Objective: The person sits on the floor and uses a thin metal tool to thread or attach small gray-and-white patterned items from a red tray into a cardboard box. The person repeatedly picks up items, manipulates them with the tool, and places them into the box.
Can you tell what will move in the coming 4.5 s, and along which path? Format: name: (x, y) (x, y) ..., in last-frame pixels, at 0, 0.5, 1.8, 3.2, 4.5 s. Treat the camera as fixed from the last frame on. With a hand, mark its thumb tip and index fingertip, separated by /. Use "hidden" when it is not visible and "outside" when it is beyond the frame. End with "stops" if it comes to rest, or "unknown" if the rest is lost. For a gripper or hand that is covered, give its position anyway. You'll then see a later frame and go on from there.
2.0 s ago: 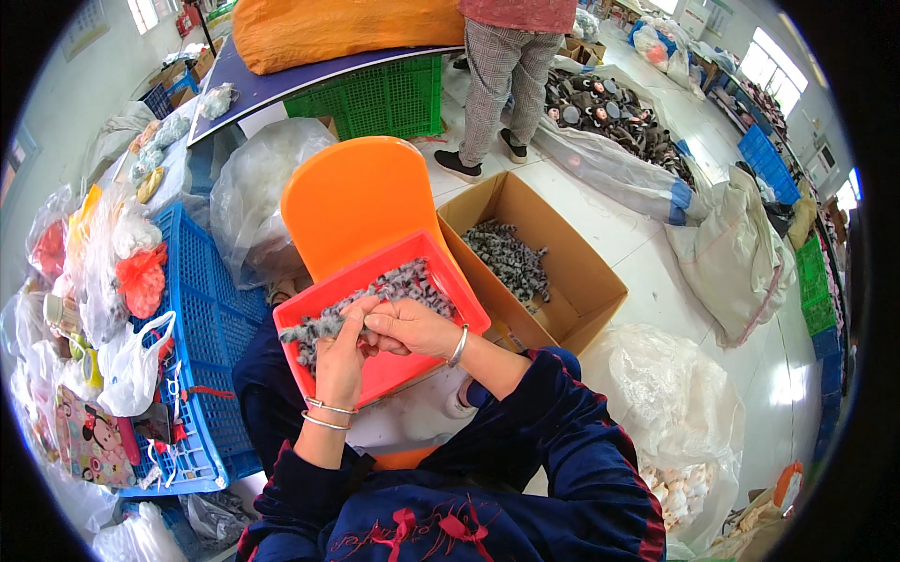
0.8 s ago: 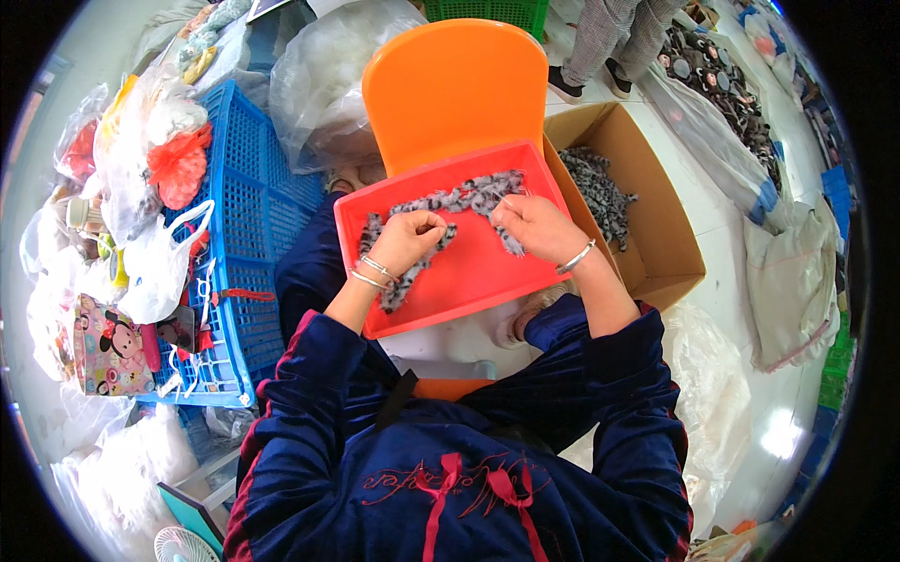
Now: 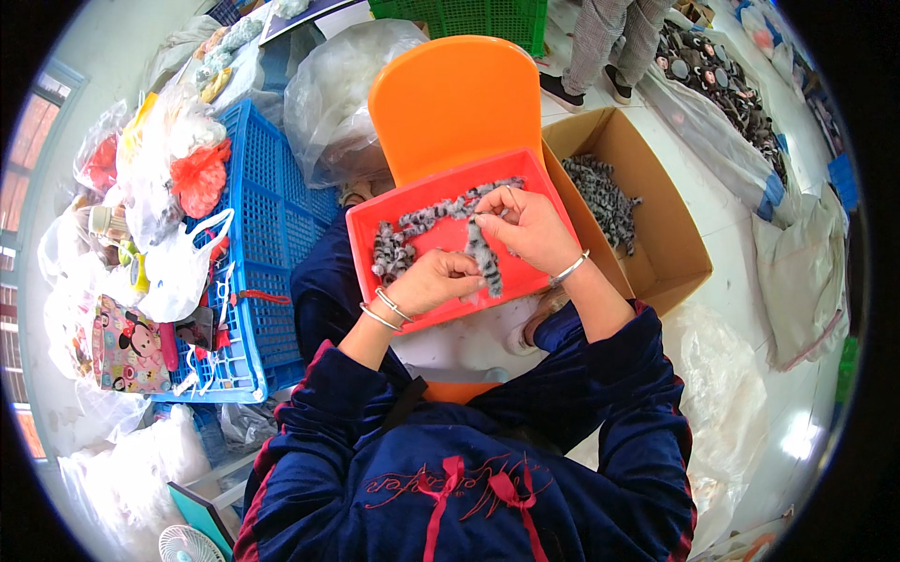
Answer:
gray striped furry strip: (482, 256) (450, 238) (412, 232) (409, 241) (415, 225)
left hand: (485, 282)/(484, 286) (469, 255)/(476, 253) (450, 238)/(455, 228) (448, 251)/(453, 246) (445, 252)/(451, 260)
right hand: (482, 222)/(480, 218) (484, 221)/(481, 222) (475, 236)/(485, 231) (490, 255)/(495, 253) (466, 256)/(465, 264)

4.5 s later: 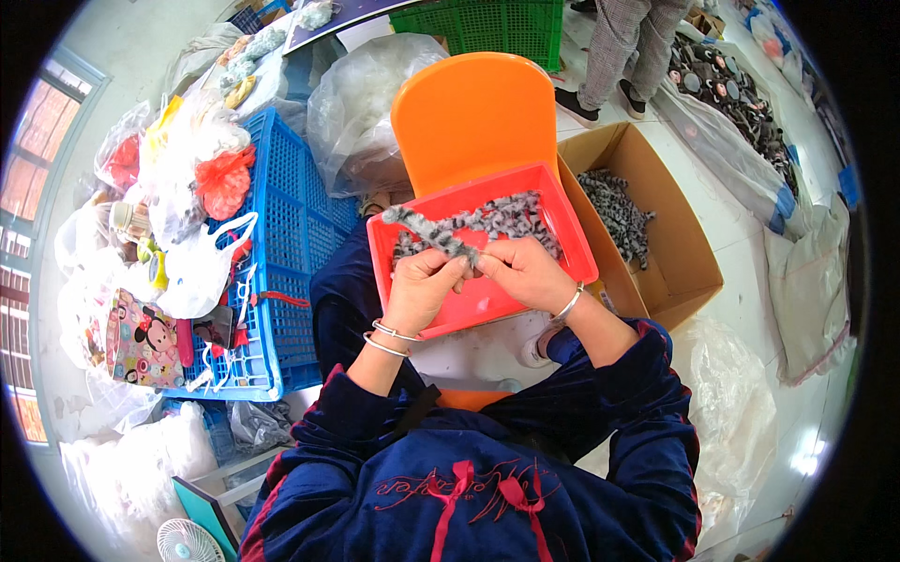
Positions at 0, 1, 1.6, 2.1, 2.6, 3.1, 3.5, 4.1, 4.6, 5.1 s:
gray striped furry strip: (433, 235) (431, 246) (424, 252) (424, 247) (423, 254) (427, 249) (429, 248) (630, 170) hidden hidden
bunch of thin metal wires: hidden hidden hidden hidden hidden hidden hidden hidden (521, 267) (482, 228)
left hand: (461, 261)/(467, 269) (472, 260)/(475, 267) (463, 253)/(467, 255) (474, 252)/(472, 252) (451, 232)/(480, 234) (443, 226)/(483, 222) (453, 224)/(492, 221) (471, 206)/(480, 201) (498, 249)/(503, 234) (466, 249)/(464, 256)
right hand: (481, 265)/(480, 273) (494, 253)/(497, 261) (495, 258)/(491, 260) (493, 256)/(492, 260) (506, 226)/(497, 252) (490, 248)/(482, 280) (492, 243)/(496, 269) (658, 168)/(668, 202) (559, 210)/(561, 220) (511, 254)/(517, 249)

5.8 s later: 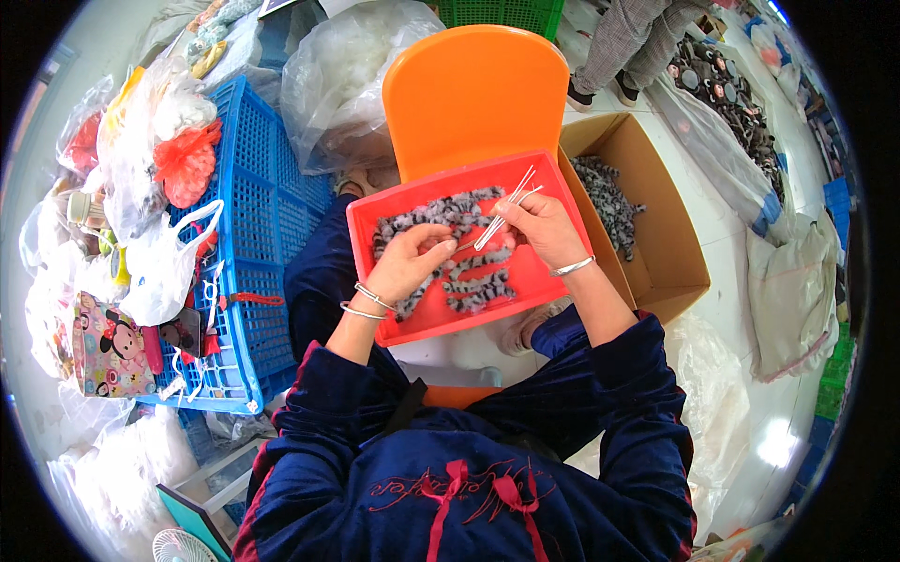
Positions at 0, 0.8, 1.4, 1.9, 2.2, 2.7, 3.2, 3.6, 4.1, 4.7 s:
gray striped furry strip: hidden hidden (464, 228) (429, 227) (451, 238) (450, 257) (455, 268) (454, 275) (458, 271) (474, 266)
bunch of thin metal wires: (508, 208) (494, 222) (497, 227) (489, 228) (483, 239) (487, 237) (491, 241) (493, 248) (506, 248) (507, 245)
left hand: (448, 246)/(446, 238) (479, 219)/(475, 233) (481, 228)/(479, 239) (451, 226)/(453, 231) (468, 238)/(471, 239) (452, 236)/(467, 239) (459, 237)/(469, 245) (469, 245)/(477, 256) (466, 255)/(469, 261) (488, 254)/(486, 257)
right hand: (500, 204)/(494, 216) (515, 226)/(519, 225) (510, 237)/(509, 236) (546, 232)/(556, 231) (504, 246)/(507, 252) (514, 244)/(522, 249) (512, 252)/(522, 253) (512, 260)/(521, 259) (540, 249)/(546, 252) (528, 247)/(526, 245)

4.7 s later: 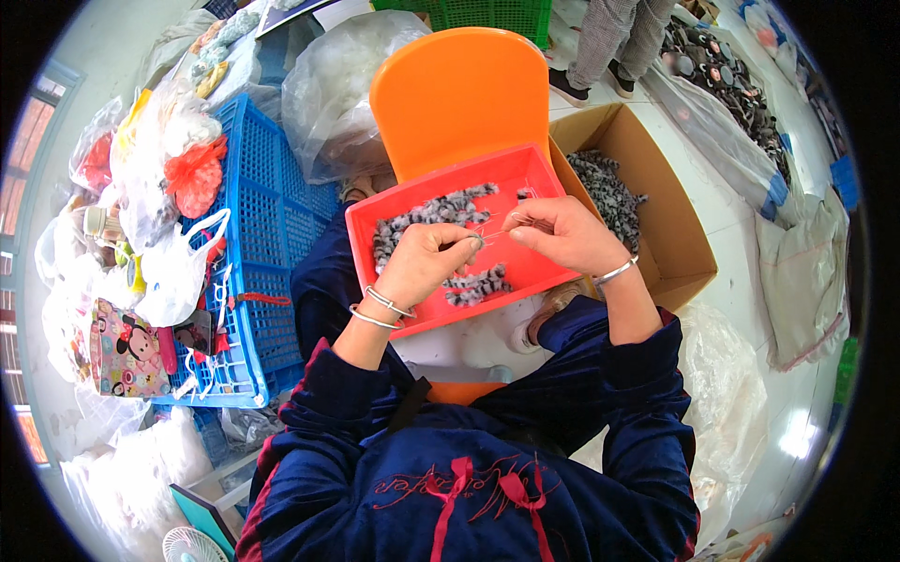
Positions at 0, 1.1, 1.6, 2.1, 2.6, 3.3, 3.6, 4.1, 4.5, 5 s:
gray striped furry strip: (464, 259) (473, 247) (473, 239) (475, 245) (479, 247) (505, 264) (489, 266) (513, 256) (497, 251) (494, 242)
bunch of thin metal wires: (495, 236) (501, 229) (501, 202) (501, 201) (503, 203) (502, 205) (503, 200) stops
left hand: (477, 246)/(477, 249) (485, 240)/(480, 247) (478, 222)/(484, 225) (483, 229)/(484, 238) (487, 226)/(486, 236) (488, 241)/(490, 237) (474, 226)/(480, 229) (483, 230)/(489, 243) (495, 235)/(509, 234) (490, 241)/(504, 255)
right hand: (514, 236)/(514, 235) (502, 236)/(508, 233) (503, 204)/(496, 216) (495, 215)/(494, 224) (493, 221)/(497, 227) (490, 216)/(493, 224) (496, 207)/(492, 216) (496, 207)/(493, 211) (507, 202)/(506, 209) (501, 208)/(486, 227)

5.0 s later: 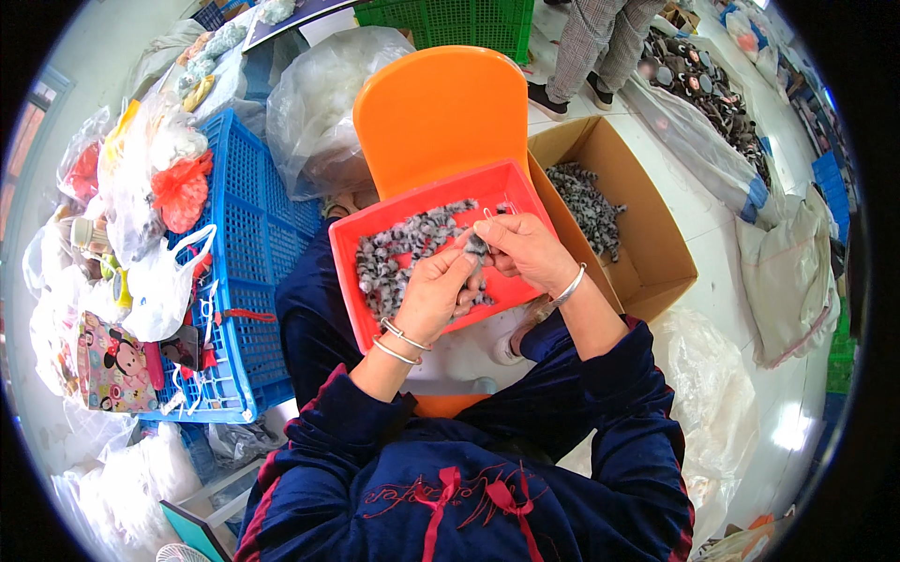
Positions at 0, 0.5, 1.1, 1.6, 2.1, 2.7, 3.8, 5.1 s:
gray striped furry strip: hidden hidden hidden hidden hidden hidden (462, 278) (316, 220)
bunch of thin metal wires: (488, 216) (488, 219) (497, 216) (491, 225) (486, 229) (488, 235) (618, 174) (401, 230)
left hand: (470, 256)/(483, 269) (471, 259)/(474, 279) (467, 266)/(474, 283) (469, 271)/(463, 297) (467, 272)/(464, 298) (472, 272)/(469, 298) (454, 288)/(448, 275) (353, 201)/(354, 218)
right hand: (481, 224)/(466, 242) (477, 236)/(470, 249) (482, 246)/(476, 253) (480, 258)/(478, 264) (477, 254)/(478, 260) (481, 263)/(483, 267) (608, 180)/(600, 187) (480, 258)/(477, 273)

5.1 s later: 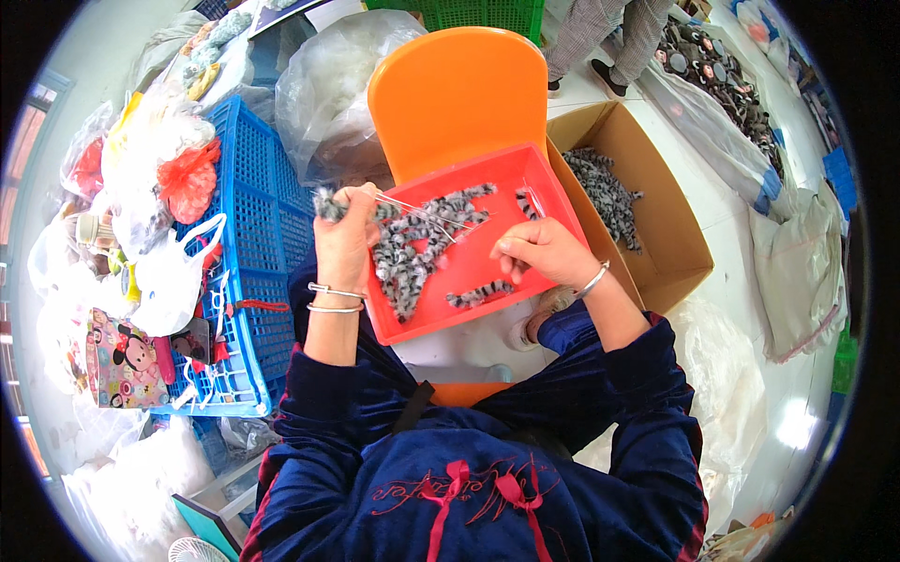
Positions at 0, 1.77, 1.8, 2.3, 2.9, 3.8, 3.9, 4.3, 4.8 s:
gray striped furry strip: (330, 207) (416, 228) (417, 228) (421, 234) (440, 232) (482, 249) (482, 254) (471, 267) (480, 280)
bunch of thin metal wires: (419, 216) (474, 236) (476, 236) (465, 256) (471, 219) (503, 280) (504, 282) (512, 248) (522, 277)
left hand: (368, 186)/(370, 204) (455, 209)/(463, 226) (456, 209)/(465, 226) (439, 206)/(446, 236) (466, 203)/(486, 228) (519, 240)/(519, 271) (517, 242)/(522, 274) (508, 255)/(521, 288) (512, 262)/(519, 306)
right hand: (501, 245)/(497, 261) (490, 265)/(515, 277) (489, 265)/(515, 278) (471, 271)/(496, 289) (479, 264)/(493, 283) (513, 209)/(529, 243) (515, 207)/(531, 243) (536, 199)/(506, 226) (547, 215)/(518, 256)

